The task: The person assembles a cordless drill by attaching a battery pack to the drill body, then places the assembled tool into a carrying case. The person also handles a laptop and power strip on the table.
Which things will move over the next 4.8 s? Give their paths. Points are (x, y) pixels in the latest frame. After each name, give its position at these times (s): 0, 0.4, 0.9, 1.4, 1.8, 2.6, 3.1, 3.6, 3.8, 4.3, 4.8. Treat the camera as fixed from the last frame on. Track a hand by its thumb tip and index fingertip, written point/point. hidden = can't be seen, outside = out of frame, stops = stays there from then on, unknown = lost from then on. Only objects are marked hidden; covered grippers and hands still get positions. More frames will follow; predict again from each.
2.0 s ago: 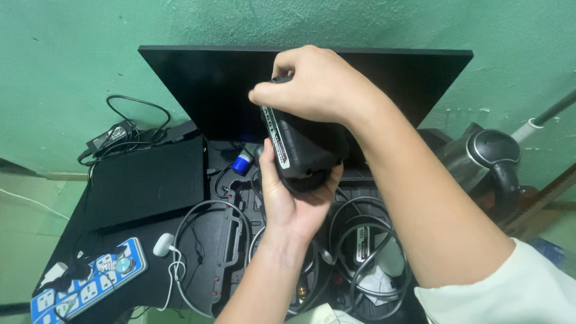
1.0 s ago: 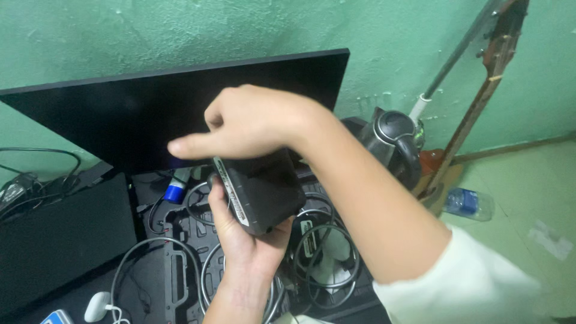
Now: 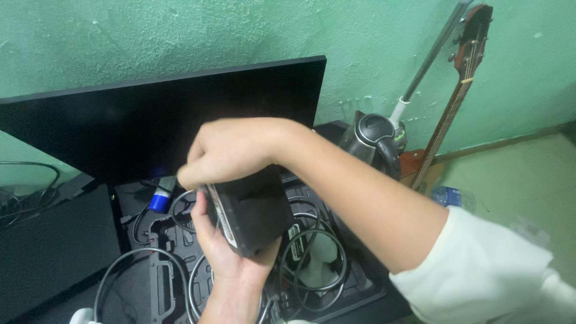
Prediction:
black cordless drill body with orange connector: hidden (222, 255) (186, 222) (181, 237) (176, 249) (194, 256) (190, 252) (182, 238) (177, 228) (190, 219) (224, 224)
black battery pack with white label: (249, 207) (206, 204) (225, 195) (257, 178) (272, 176) (286, 174) (292, 175) (298, 188) (294, 191) (289, 198) (281, 202)
left hand: (195, 193)/(238, 170) (170, 190)/(207, 163) (182, 196)/(220, 162) (209, 182)/(243, 162) (241, 186)/(243, 165) (275, 196)/(254, 172) (272, 192)/(259, 172) (265, 187)/(273, 174) (251, 182)/(269, 184) (248, 179)/(276, 182) (248, 188)/(272, 185)
right hand: (189, 185)/(209, 190) (172, 211)/(182, 156) (203, 192)/(209, 139) (254, 180)/(261, 118) (266, 169)/(276, 133) (279, 161)/(294, 139) (285, 159)/(291, 134) (295, 157)/(286, 138) (293, 157)/(281, 146) (287, 161)/(279, 162) (266, 168)/(284, 162)

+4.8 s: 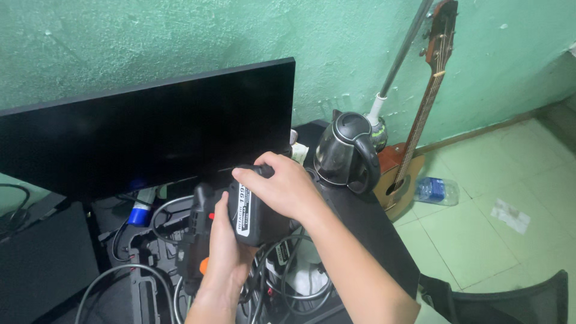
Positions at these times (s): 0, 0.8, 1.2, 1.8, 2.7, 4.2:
black cordless drill body with orange connector: (200, 234) (242, 259) (259, 253) (246, 263) (188, 238) (192, 238)
black battery pack with white label: (257, 207) (243, 198) (231, 194) (245, 202) (260, 214) (253, 226)
left hand: (223, 195)/(249, 190) (220, 187)/(242, 203) (200, 177)/(227, 203) (194, 199)/(235, 214) (237, 215)/(252, 209) (219, 204)/(241, 203)
right hand: (237, 174)/(258, 167) (254, 163)/(267, 187) (251, 169)/(265, 187) (247, 175)/(257, 179) (242, 184)/(245, 178) (240, 163)/(249, 187)

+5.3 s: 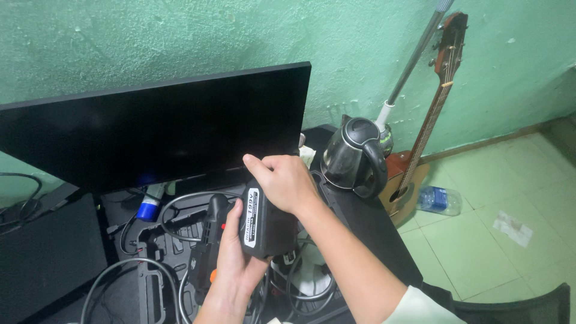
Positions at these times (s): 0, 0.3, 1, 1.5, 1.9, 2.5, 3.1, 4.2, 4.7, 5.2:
black cordless drill body with orange connector: (212, 236) (210, 233) (206, 227) (207, 226) (214, 224) (228, 215) (239, 217) (228, 235) (226, 236) (226, 241)
black battery pack with white label: (267, 219) (265, 211) (254, 198) (250, 195) (249, 184) (313, 210) (346, 245) (350, 280) stops
black battery pack with white label: (290, 257) (290, 257) (290, 257) (290, 257) (290, 257) (290, 257) (290, 257) (296, 250) (299, 246) (305, 211)
left hand: (238, 203)/(259, 201) (232, 195)/(255, 193) (223, 186)/(247, 184) (224, 183)/(248, 180) (224, 187)/(253, 182) (227, 186)/(258, 188) (267, 188)/(281, 196) (262, 197)/(274, 204) (254, 195)/(271, 204) (258, 199)/(273, 208)
right hand: (247, 158)/(263, 181) (240, 150)/(254, 170) (233, 140)/(249, 162) (236, 136)/(249, 155) (242, 119)/(252, 139) (295, 160)/(307, 179) (332, 199)/(333, 215) (278, 246)/(284, 227) (279, 229)/(288, 220) (297, 202)/(315, 191)

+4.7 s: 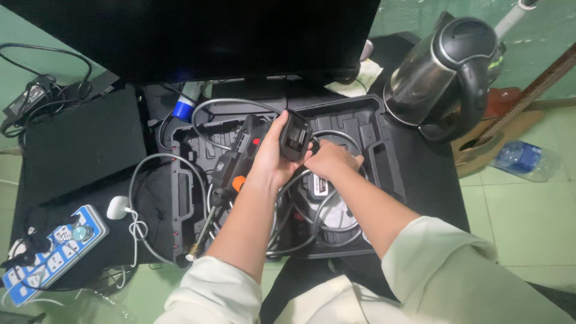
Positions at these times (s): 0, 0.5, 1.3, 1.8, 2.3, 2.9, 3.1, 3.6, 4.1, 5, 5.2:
black cordless drill body with orange connector: (245, 151) (243, 156) (256, 160) (253, 161) (243, 159) stops
black battery pack with white label: (324, 180) (341, 144) (373, 155) (356, 171) (349, 163) (343, 162) (331, 156) (308, 167) (315, 171) stops
left hand: (284, 113)/(302, 128) (287, 118)/(304, 132) (314, 145)/(325, 159) (302, 165)/(297, 180) (328, 172)/(323, 148) (323, 170)/(322, 146) (300, 161)/(310, 148) (286, 158)/(304, 156) (300, 158)/(310, 150) (306, 162)/(311, 153) (308, 165)/(310, 154)
right hand: (306, 157)/(319, 150) (334, 131)/(359, 124) (406, 127)/(365, 130) (378, 145)/(345, 150) (377, 136)/(356, 133) (372, 136)/(356, 132) (352, 142)/(349, 128) (318, 161)/(320, 131) (314, 168)/(325, 135) (336, 162)/(327, 134) (332, 167)/(327, 136)

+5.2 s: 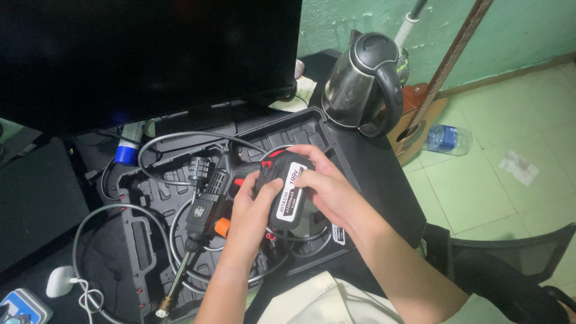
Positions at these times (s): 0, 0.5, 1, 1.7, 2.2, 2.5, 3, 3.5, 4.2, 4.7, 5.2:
black cordless drill body with orange connector: (217, 187) (217, 187) (217, 187) (217, 187) (217, 187) (217, 187) (217, 187) (217, 187) (198, 207) (210, 209) (198, 211)
black battery pack with white label: (285, 189) (285, 190) (282, 189) (259, 171) (251, 168) (251, 163) (254, 163) (230, 172) (230, 174) (234, 175) (235, 173)
left hand: (277, 182)/(276, 171) (276, 180)/(274, 170) (270, 179)/(271, 170) (253, 163)/(251, 156) (242, 159)/(243, 155) (245, 162)/(240, 150) (249, 158)/(243, 150) (204, 167)/(225, 157) (220, 177)/(225, 167) (232, 183)/(213, 154) (234, 182)/(221, 155)
right hand: (299, 179)/(288, 151) (298, 185)/(287, 151) (293, 184)/(282, 152) (262, 150)/(257, 136) (251, 156)/(246, 136) (251, 142)/(247, 132) (258, 138)/(256, 133) (221, 174)/(230, 133) (219, 157)/(240, 136) (227, 151)/(235, 135) (234, 151)/(241, 141)

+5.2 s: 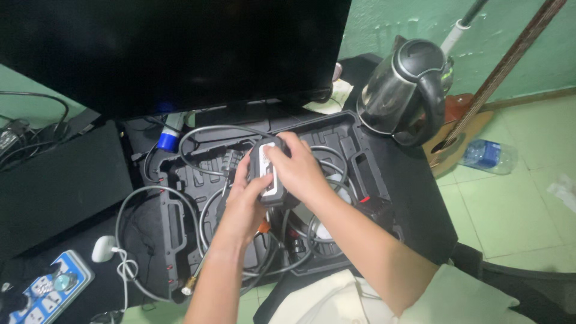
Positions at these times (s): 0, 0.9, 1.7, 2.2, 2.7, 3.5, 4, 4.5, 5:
black cordless drill body with orange connector: (232, 202) (232, 203) (228, 203) (234, 202) (231, 195) (233, 194) (248, 190) (256, 182) (258, 180)
black battery pack with white label: (269, 170) (273, 167) (267, 166) (270, 163) (276, 160) (279, 164) (302, 147) (346, 157) (338, 160)
left hand: (268, 179)/(257, 152) (270, 169)/(256, 147) (260, 157)/(255, 140) (268, 168)/(253, 141) (272, 160)/(263, 142) (270, 156)/(265, 146) (276, 146)/(281, 134) (302, 173)/(303, 172) (312, 173)/(311, 159)
right hand: (270, 149)/(276, 140) (272, 145)/(278, 136) (265, 146)/(275, 130) (268, 141)/(277, 127) (276, 139)/(286, 125) (277, 143)/(286, 129) (304, 126)/(303, 117) (351, 138)/(350, 132) (339, 140)/(342, 132)

